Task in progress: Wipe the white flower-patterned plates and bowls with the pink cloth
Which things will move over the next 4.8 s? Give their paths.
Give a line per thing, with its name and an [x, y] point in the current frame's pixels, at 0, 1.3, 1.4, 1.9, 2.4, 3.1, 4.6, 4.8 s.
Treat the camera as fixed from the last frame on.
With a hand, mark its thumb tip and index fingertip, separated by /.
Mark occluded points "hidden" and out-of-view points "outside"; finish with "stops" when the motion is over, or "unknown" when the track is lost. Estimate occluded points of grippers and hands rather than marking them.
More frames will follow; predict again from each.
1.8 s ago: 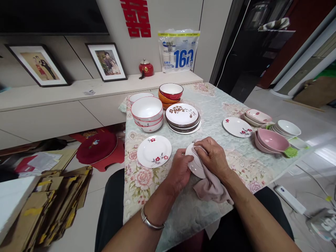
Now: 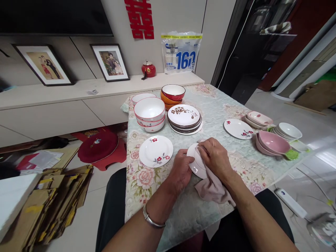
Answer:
left hand: [196, 160]/[192, 151] [198, 162]/[197, 150] [198, 159]/[197, 150] [193, 149]/[194, 150] [194, 151]/[192, 152] [192, 153]/[189, 151] [194, 150]/[193, 151] [195, 151]/[195, 149]

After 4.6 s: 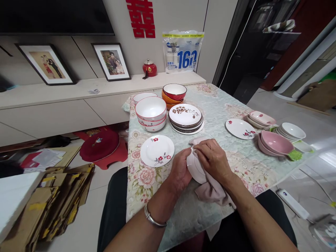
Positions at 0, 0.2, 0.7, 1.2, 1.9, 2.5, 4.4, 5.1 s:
right hand: [198, 150]/[194, 149] [198, 150]/[194, 150] [197, 152]/[194, 151] [198, 151]/[195, 151] [200, 148]/[198, 149] [204, 144]/[202, 145] [199, 151]/[195, 150] [199, 150]/[196, 148]

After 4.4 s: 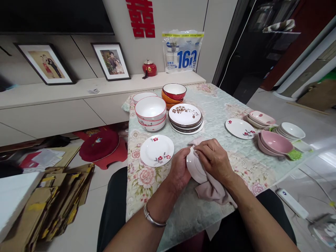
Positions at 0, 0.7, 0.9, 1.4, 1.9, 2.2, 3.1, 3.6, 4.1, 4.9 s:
left hand: [194, 149]/[194, 149] [194, 150]/[195, 146] [195, 151]/[195, 146] [197, 153]/[196, 147] [197, 156]/[196, 147] [196, 157]/[196, 148] [196, 157]/[195, 148] [194, 153]/[194, 149] stops
right hand: [199, 151]/[195, 150] [199, 149]/[196, 148] [202, 147]/[199, 145] [200, 149]/[196, 147] [201, 148]/[196, 148] [201, 149]/[196, 147] [202, 147]/[198, 147] [202, 150]/[198, 151] [201, 151]/[197, 151] [204, 146]/[201, 146]

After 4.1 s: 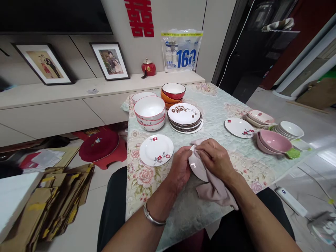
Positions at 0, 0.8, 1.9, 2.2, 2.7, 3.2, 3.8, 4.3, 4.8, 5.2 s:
small white plate with red flowers: [198, 165] [199, 163] [199, 164] [198, 168] [198, 168] [199, 167] [199, 166] [199, 166] [198, 157] [199, 157]
right hand: [200, 150]/[196, 150] [203, 146]/[200, 145] [201, 147]/[198, 147] [200, 149]/[195, 149] [198, 151]/[194, 151] [201, 149]/[196, 149] [201, 149]/[197, 149] [201, 149]/[196, 148] [208, 144]/[205, 143] [206, 144]/[204, 145]

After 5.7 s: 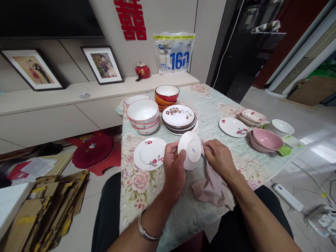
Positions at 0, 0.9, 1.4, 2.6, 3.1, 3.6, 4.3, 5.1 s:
small white plate with red flowers: [190, 150] [194, 147] [201, 141] [205, 139] [221, 128] [229, 128] [233, 127] [234, 127]
pink cloth: [213, 185] [213, 177] stops
left hand: [186, 148]/[181, 143] [201, 162]/[212, 157] [195, 158]/[203, 150] [186, 146]/[188, 145] [195, 154]/[194, 151] [196, 157]/[196, 153] [196, 159]/[197, 153] [196, 160]/[197, 154]
right hand: [206, 147]/[202, 148] [210, 142]/[213, 153] [209, 147]/[210, 148] [212, 142]/[213, 143] [225, 133]/[229, 135] [233, 134]/[236, 134] [236, 132]/[238, 134] [233, 132]/[237, 134]

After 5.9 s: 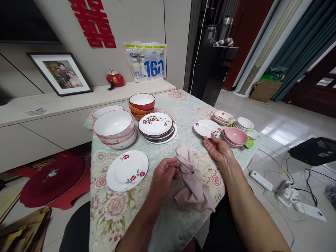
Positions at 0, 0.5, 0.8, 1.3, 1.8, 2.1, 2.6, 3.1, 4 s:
small white plate with red flowers: [128, 171] [128, 171] [128, 171] [128, 171] [128, 171] [128, 171] [128, 171] [130, 171] [174, 166]
left hand: [177, 167]/[178, 161] [177, 168]/[178, 161] [177, 168]/[178, 161] [177, 168]/[178, 161] [177, 168]/[178, 162] [176, 169]/[178, 162] [126, 179]/[127, 167] [119, 179]/[114, 169] [169, 170]/[169, 153]
right hand: [210, 136]/[213, 135] [210, 139]/[211, 135] [209, 139]/[209, 135] [206, 139]/[204, 135] [207, 136]/[206, 132] [198, 140]/[196, 135] [184, 171]/[177, 159] [182, 167]/[177, 164] [178, 153]/[175, 147]

